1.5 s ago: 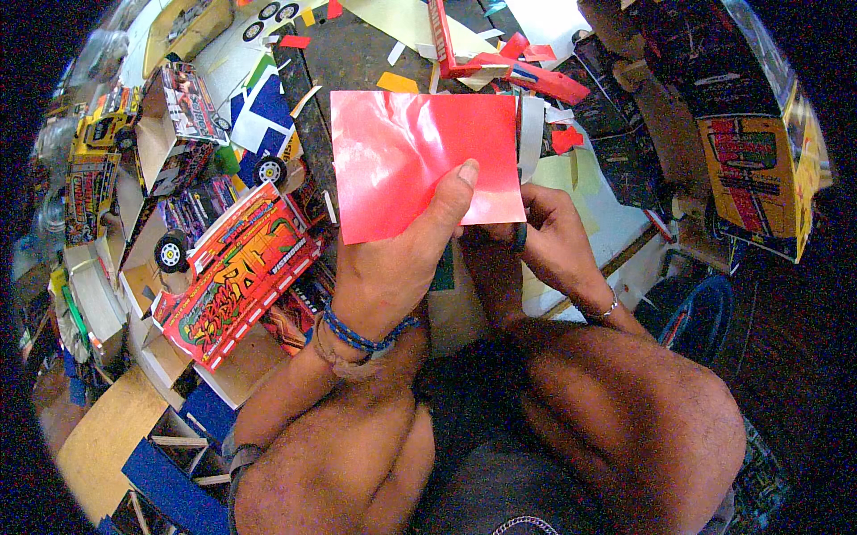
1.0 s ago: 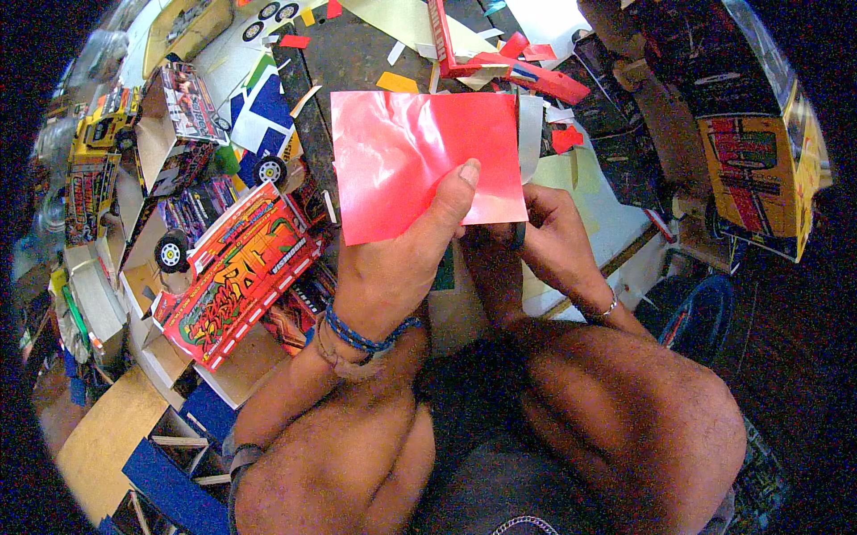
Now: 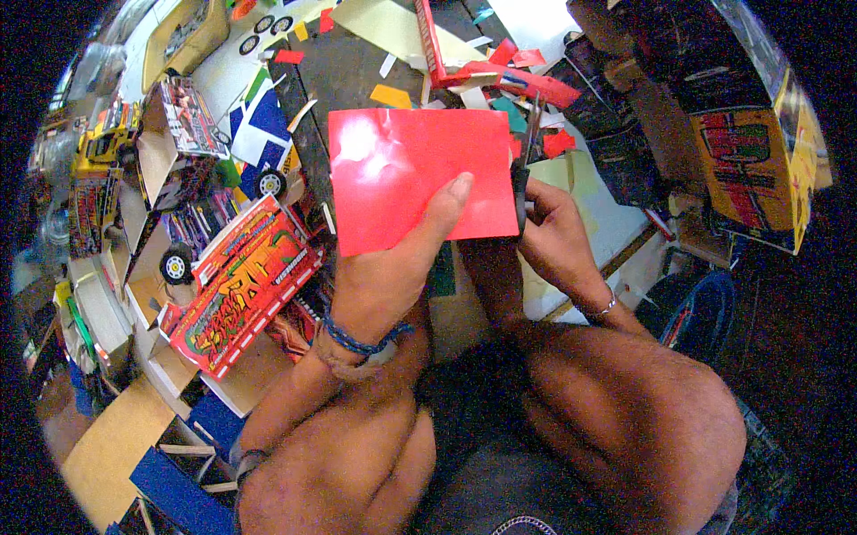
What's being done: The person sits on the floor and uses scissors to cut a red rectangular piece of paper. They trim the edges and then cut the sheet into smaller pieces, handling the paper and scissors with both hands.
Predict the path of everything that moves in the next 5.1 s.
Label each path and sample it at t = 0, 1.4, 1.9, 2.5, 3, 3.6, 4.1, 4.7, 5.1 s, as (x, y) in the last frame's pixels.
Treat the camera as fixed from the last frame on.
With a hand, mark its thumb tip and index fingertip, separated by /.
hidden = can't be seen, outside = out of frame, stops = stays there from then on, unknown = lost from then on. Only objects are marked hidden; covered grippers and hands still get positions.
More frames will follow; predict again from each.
red glossy sticker sheet: (423, 179) (434, 174) (416, 138) (438, 140) (439, 141) (438, 145) (435, 145) (437, 151) (445, 162)
black-handled scissors: (522, 174) (577, 158) (470, 246) (473, 233) (470, 237) (465, 238) (467, 233) (470, 230) (476, 228)
left hand: (460, 193)/(447, 175) (438, 191)/(434, 171) (412, 170)/(402, 145) (436, 177)/(425, 153) (435, 180)/(424, 158) (432, 183)/(420, 162) (434, 181)/(422, 163) (426, 172)/(424, 154) (436, 184)/(434, 170)
right hand: (485, 207)/(484, 194) (514, 180)/(525, 158) (468, 305)/(478, 259) (454, 283)/(482, 255) (453, 285)/(472, 248) (451, 285)/(480, 257) (454, 281)/(489, 267) (459, 282)/(500, 271) (460, 280)/(487, 271)

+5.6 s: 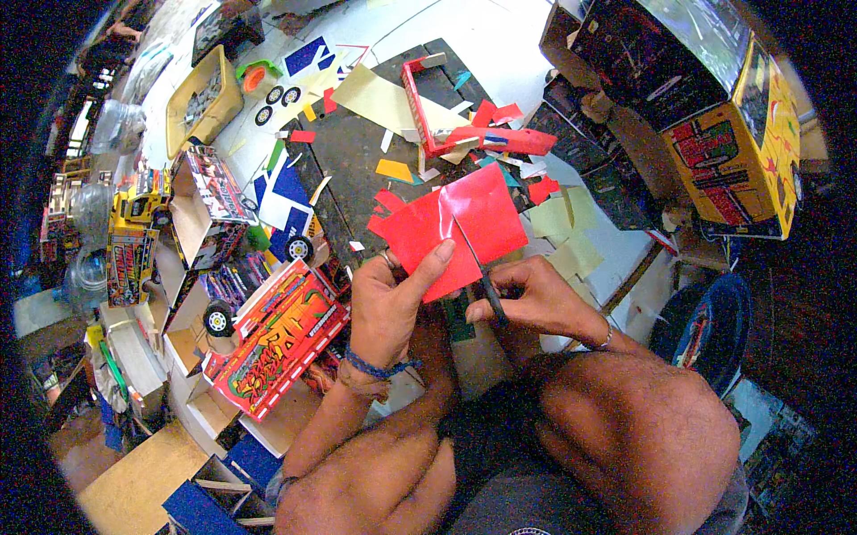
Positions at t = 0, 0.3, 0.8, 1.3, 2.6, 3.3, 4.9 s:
red glossy sticker sheet: (450, 231) (450, 243) (448, 257) (444, 264) (485, 334) (463, 269) (439, 294)
black-handled scissors: (483, 274) (486, 270) (489, 268) (489, 266) (451, 279) (506, 284) hidden
red rectangular sticker offcut: hidden hidden (501, 224) (489, 187) stops
left hand: (447, 250)/(446, 239) (453, 260)/(455, 249) (459, 268)/(463, 258) (457, 271)/(460, 269) (483, 345)/(502, 322) (466, 287)/(437, 226) (455, 271)/(438, 243)
right hand: (469, 320)/(495, 309) (469, 316)/(487, 308) (471, 314)/(481, 300) (474, 312)/(494, 298) (482, 323)/(476, 319) (526, 291)/(525, 284) (490, 271)/(477, 266)

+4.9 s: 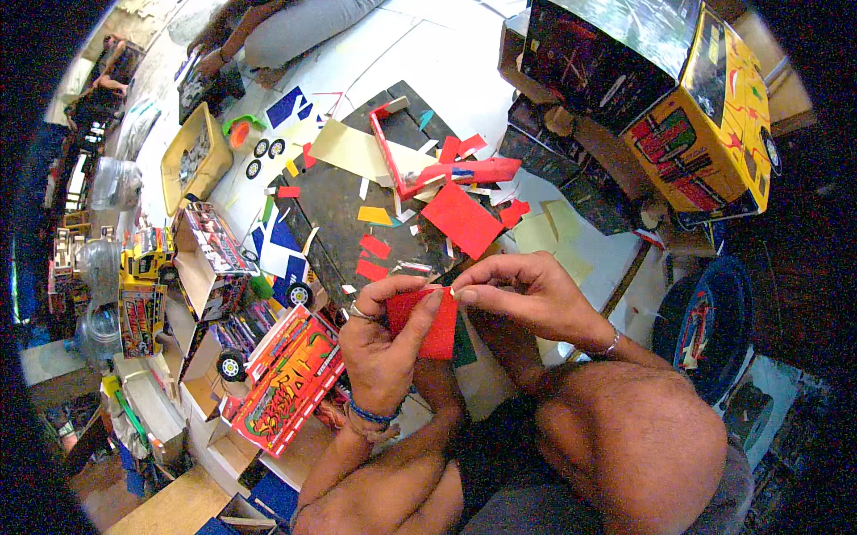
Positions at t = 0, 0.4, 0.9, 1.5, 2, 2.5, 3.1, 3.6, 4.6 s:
red glossy sticker sheet: (423, 322) (423, 320) (427, 320) (423, 321) (428, 325) (440, 318) (396, 263) (435, 251) (503, 232)
pale yellow backing paper: hidden hidden hidden hidden hidden (450, 323) (445, 261) (461, 276) (472, 322)
right hand: (467, 297)/(457, 293) (465, 294)/(457, 290) (471, 293)/(460, 289) (468, 296)/(465, 284) (464, 292)/(458, 296) (463, 294)/(458, 291) (482, 275)/(478, 273) (484, 271)/(487, 290) (526, 226)/(533, 231)

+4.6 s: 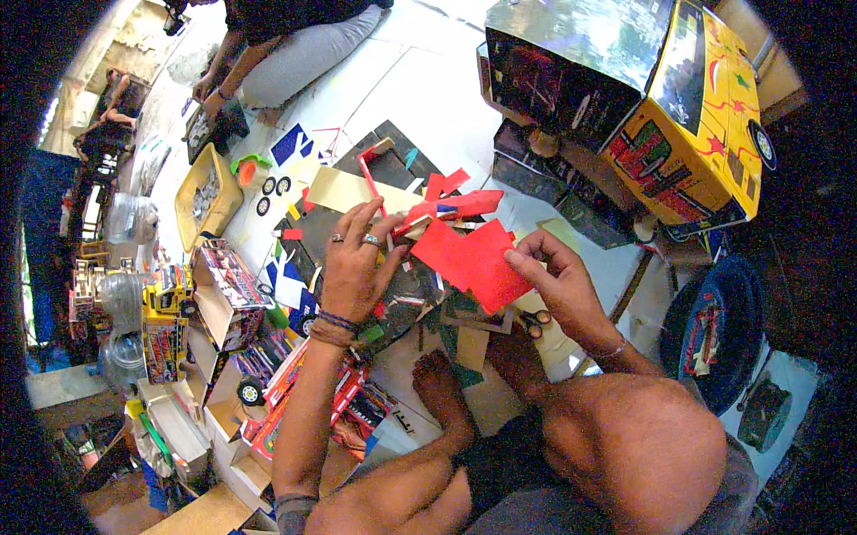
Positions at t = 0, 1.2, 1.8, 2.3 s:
red glossy sticker sheet: (487, 266) (467, 418) (461, 379) (452, 381)
red U-shaped wooden frame: (372, 185) (395, 362) (378, 388) (374, 395)
left hand: (394, 244)/(396, 215) (403, 379)/(411, 323) (397, 402)/(406, 364) (410, 402)/(417, 367)
right hand: (508, 259)/(517, 262) (495, 408)/(501, 366) (472, 370)/(495, 337) (451, 366)/(464, 348)

